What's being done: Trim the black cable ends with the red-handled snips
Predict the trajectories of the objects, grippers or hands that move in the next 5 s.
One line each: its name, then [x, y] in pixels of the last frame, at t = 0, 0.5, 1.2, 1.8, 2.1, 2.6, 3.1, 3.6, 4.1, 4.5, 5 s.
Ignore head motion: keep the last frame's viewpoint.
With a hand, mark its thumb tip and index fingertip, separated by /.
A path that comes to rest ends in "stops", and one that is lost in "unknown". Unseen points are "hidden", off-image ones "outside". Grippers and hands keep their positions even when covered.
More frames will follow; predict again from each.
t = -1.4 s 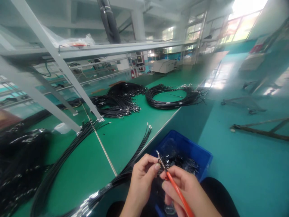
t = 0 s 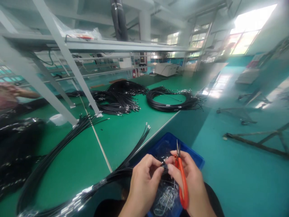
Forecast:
red-handled snips: [181, 172] [176, 178] [179, 169] [182, 172] [180, 178] [175, 181] [173, 179] [181, 175] [168, 168] stops
black cable: [163, 164] [163, 161] [164, 165] [162, 163] [158, 161] [157, 162] [158, 164] [157, 164] [156, 165] stops
left hand: [160, 168]/[161, 173] [159, 166]/[162, 170] [159, 167]/[162, 174] [156, 165]/[159, 170] [155, 163]/[154, 166] [155, 165]/[154, 168] [155, 164]/[155, 168] [155, 165]/[154, 169] [158, 167]/[154, 173] [158, 168]/[155, 172] [156, 168]/[153, 172]
right hand: [167, 161]/[172, 154] [163, 168]/[170, 157] [166, 161]/[171, 153] [167, 161]/[175, 155] [169, 181]/[167, 172] [165, 184]/[162, 179] [163, 180]/[162, 177] [165, 173]/[170, 160] [158, 160]/[165, 154] [159, 159]/[161, 154] [157, 161]/[161, 152]

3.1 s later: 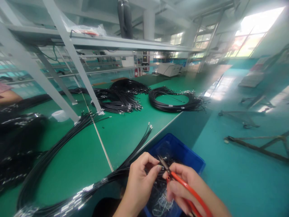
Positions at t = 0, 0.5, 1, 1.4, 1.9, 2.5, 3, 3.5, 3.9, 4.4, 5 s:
red-handled snips: [178, 181] [186, 178] [172, 170] [172, 166] [172, 168] [176, 182] [179, 191] [178, 189] [178, 187] [179, 189] [175, 170]
black cable: [161, 165] [161, 165] [160, 166] [160, 167] [159, 166] [157, 165] [155, 166] [155, 169] [154, 169] [155, 166] [161, 169]
left hand: [159, 164]/[159, 169] [158, 166]/[158, 170] [162, 169]/[158, 174] [162, 169]/[159, 174] [160, 170]/[156, 174] [157, 168]/[155, 172] [154, 168]/[153, 172] [153, 171]/[154, 173] [153, 171]/[153, 174] [154, 168]/[151, 173] [160, 171]/[159, 179]
right hand: [168, 182]/[165, 179] [169, 175]/[174, 162] [162, 161]/[170, 155] [163, 160]/[165, 154] [161, 163]/[165, 153] [163, 178]/[165, 166] [173, 198]/[163, 189] [174, 191]/[163, 188] [169, 190]/[161, 185] [175, 194]/[165, 187] [162, 164]/[167, 154]

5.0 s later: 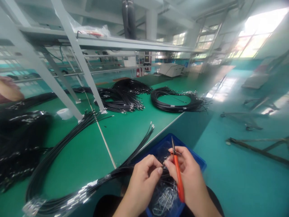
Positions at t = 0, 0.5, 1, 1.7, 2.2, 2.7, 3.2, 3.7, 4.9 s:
red-handled snips: [177, 168] [184, 178] [181, 184] [180, 188] [183, 185] [182, 182] [183, 184] [201, 171] [194, 167]
black cable: [163, 166] [158, 163] [157, 164] [158, 163] [160, 165] [161, 163] [162, 161] hidden hidden
black cable: hidden hidden hidden hidden hidden hidden hidden [146, 144] [175, 165]
left hand: [162, 168]/[161, 176] [156, 164]/[155, 169] [155, 166]/[154, 169] [158, 164]/[156, 169] [161, 167]/[157, 170] [159, 165]/[159, 170] [158, 164]/[159, 169] [154, 157]/[156, 158] [176, 169]/[171, 174]
right hand: [164, 162]/[169, 152] [170, 182]/[167, 171] [174, 184]/[164, 182] [168, 194]/[168, 186] [177, 190]/[170, 184] [173, 182]/[166, 177] [177, 194]/[169, 184] [185, 164]/[186, 155] [179, 157]/[185, 149]

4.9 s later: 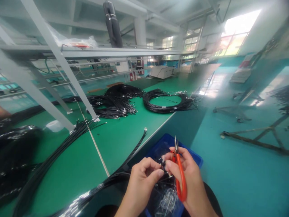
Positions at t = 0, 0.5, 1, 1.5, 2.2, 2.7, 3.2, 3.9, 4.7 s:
red-handled snips: [179, 166] [177, 168] [172, 172] [169, 170] [170, 166] [167, 172] [160, 174] [164, 184] [172, 183]
black cable: [163, 166] [163, 169] [157, 167] [153, 164] [155, 166] [155, 165] [152, 166] [153, 164] [152, 163]
left hand: [164, 170]/[160, 176] [164, 173]/[162, 178] [157, 165]/[157, 169] [152, 163]/[153, 163] [156, 169]/[156, 173] [156, 168]/[154, 173] [152, 168]/[151, 173] [152, 166]/[154, 169] [151, 165]/[153, 166]
right hand: [165, 159]/[172, 150] [165, 160]/[169, 154] [161, 163]/[165, 157] [161, 160]/[162, 155] [157, 157]/[162, 150] [158, 162]/[163, 153] [160, 168]/[157, 162] [150, 185]/[153, 179] [156, 185]/[160, 180]

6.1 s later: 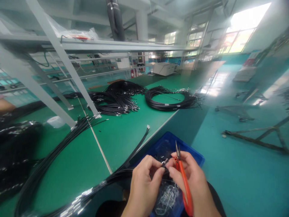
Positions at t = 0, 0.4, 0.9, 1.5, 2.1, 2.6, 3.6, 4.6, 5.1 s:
red-handled snips: [183, 174] [179, 171] [184, 183] [179, 181] [179, 184] [193, 170] [189, 170] [180, 164] [172, 167]
black cable: [164, 164] [163, 164] [158, 162] [158, 163] [157, 164] hidden hidden hidden hidden
black cable: hidden hidden hidden hidden hidden [140, 144] [147, 136] [163, 164] [160, 161]
left hand: [160, 167]/[162, 173] [162, 167]/[163, 174] [157, 165]/[155, 170] [158, 166]/[155, 171] [157, 166]/[155, 171] [143, 153]/[144, 153] [147, 139]/[147, 138] [162, 168]/[164, 174] [162, 163]/[160, 165]
right hand: [167, 166]/[173, 157] [163, 160]/[171, 153] [175, 187]/[169, 177] [169, 187]/[164, 179] [168, 192]/[166, 184] [180, 166]/[176, 160] [173, 163]/[174, 156] [167, 156]/[173, 149] [161, 158]/[166, 152]

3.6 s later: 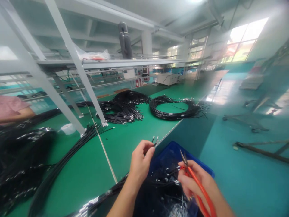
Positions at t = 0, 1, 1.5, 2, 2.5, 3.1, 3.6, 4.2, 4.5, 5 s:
red-handled snips: [194, 181] [185, 174] [177, 177] [176, 177] [175, 174] [175, 172] [171, 177] [170, 180] [171, 193] [171, 193]
black cable: [152, 145] [169, 174] [165, 170] [164, 170] [156, 165] [161, 169] [161, 169] [157, 166] stops
left hand: [152, 148]/[153, 147] [168, 178]/[170, 184] [167, 172]/[166, 175] [163, 169]/[163, 173] [154, 168]/[159, 167] [162, 173]/[161, 177] [162, 173]/[162, 176] [157, 168]/[157, 171] [155, 166]/[156, 167] [157, 167]/[158, 168]
right hand: [178, 173]/[179, 166] [172, 165]/[178, 158] [167, 167]/[171, 161] [167, 167]/[169, 161] [166, 164]/[169, 160] [162, 163]/[168, 155] [162, 166]/[165, 157] [166, 176]/[166, 166] [157, 197]/[159, 189] [157, 191]/[159, 186]

